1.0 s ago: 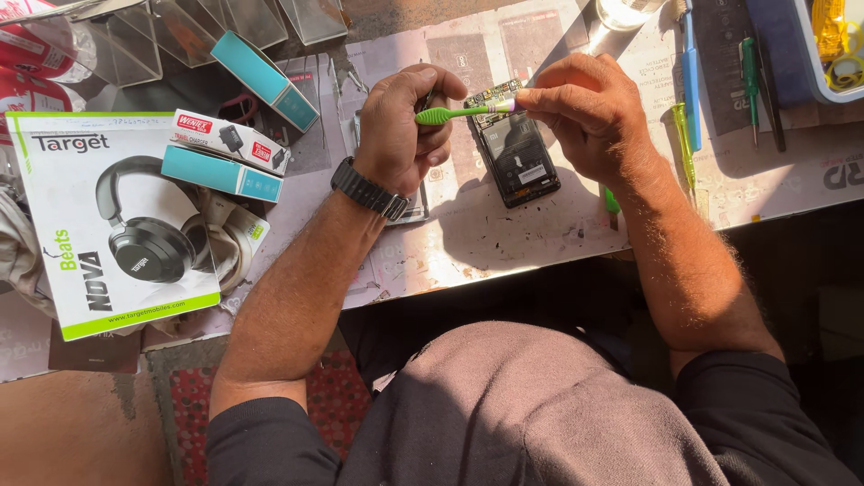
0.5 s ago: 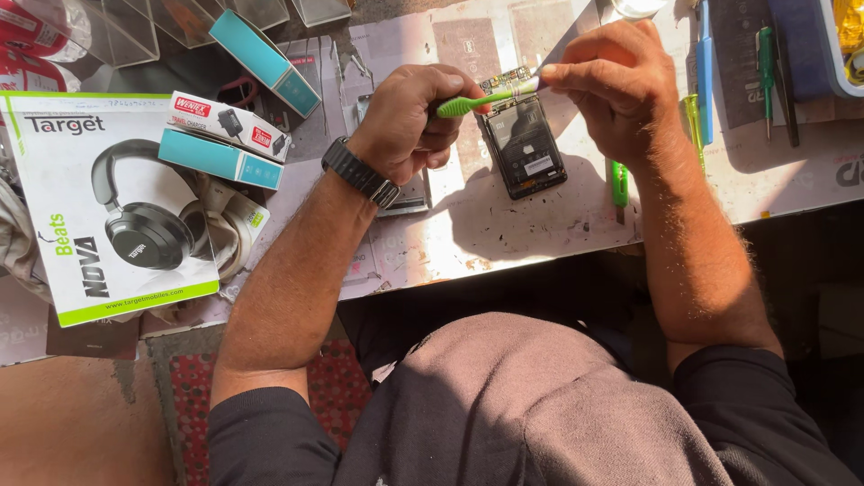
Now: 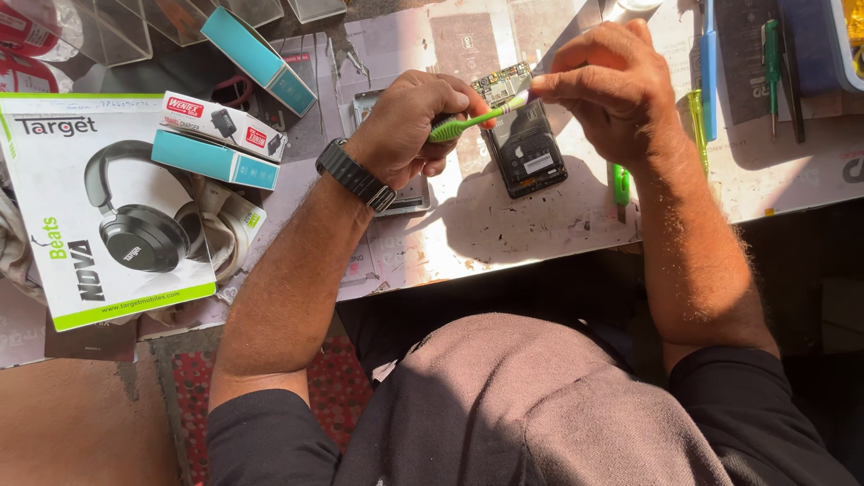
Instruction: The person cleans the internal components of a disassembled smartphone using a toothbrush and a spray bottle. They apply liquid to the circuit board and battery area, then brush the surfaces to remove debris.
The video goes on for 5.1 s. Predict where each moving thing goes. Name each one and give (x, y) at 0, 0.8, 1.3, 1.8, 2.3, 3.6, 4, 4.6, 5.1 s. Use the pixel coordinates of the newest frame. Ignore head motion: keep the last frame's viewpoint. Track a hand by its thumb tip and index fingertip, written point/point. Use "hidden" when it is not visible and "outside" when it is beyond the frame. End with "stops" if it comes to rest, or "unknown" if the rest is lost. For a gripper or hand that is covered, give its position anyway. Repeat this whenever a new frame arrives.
green toothbrush: (497, 112) (507, 102) (511, 101) (497, 104) (495, 105) (510, 96) stops
left hand: (457, 92)/(485, 115) (454, 97)/(478, 119) (459, 93)/(483, 117) (447, 88)/(476, 112) (446, 86)/(476, 109) (441, 85)/(476, 112) (441, 86)/(474, 114) (443, 85)/(478, 115) (446, 70)/(473, 101)

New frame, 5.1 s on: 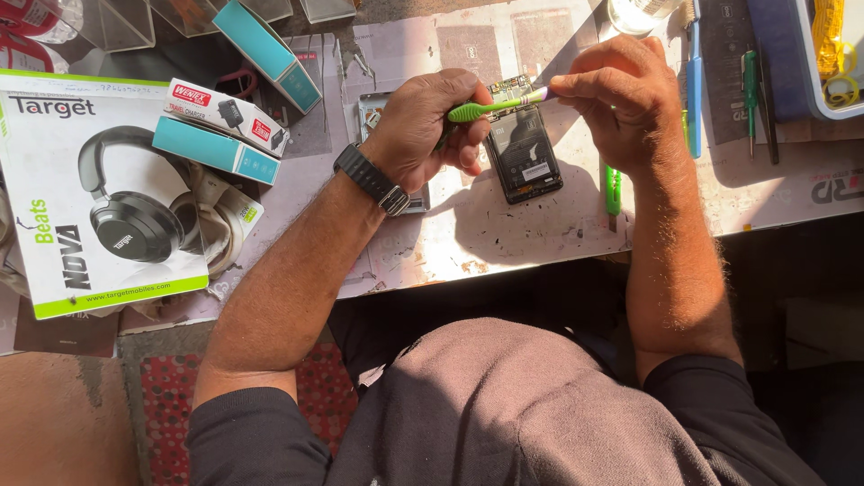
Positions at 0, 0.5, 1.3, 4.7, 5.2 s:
green toothbrush: (517, 101) (507, 119) (526, 76) hidden (524, 105)
small green circuit board: hidden (459, 112) (448, 114) (465, 195) (465, 195)
left hand: (462, 71)/(486, 103) (422, 40)/(492, 109) (441, 48)/(483, 103) (390, 199)/(386, 182) (393, 175)/(389, 169)

